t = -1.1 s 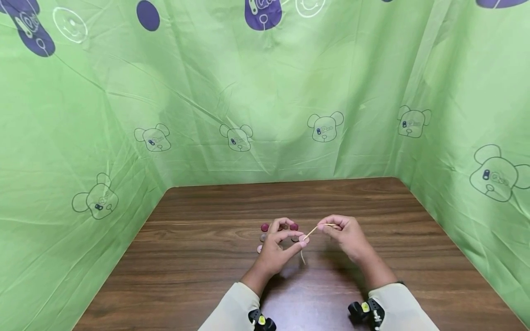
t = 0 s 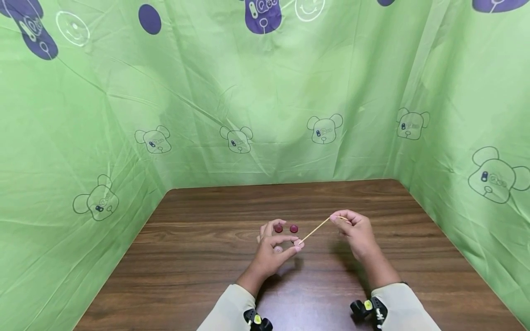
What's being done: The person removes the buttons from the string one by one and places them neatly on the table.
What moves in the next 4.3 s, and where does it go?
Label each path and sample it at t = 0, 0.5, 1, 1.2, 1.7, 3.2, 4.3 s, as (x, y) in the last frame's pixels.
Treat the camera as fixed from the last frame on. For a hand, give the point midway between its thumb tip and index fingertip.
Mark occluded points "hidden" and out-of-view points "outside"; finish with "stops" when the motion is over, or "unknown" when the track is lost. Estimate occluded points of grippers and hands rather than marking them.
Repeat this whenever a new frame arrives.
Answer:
yellow string: (319, 226) (320, 226) (322, 224) (323, 223) (338, 203) (342, 220) (338, 219)
right hand: (332, 219) (334, 217) (339, 215) (341, 214) (345, 212) stops

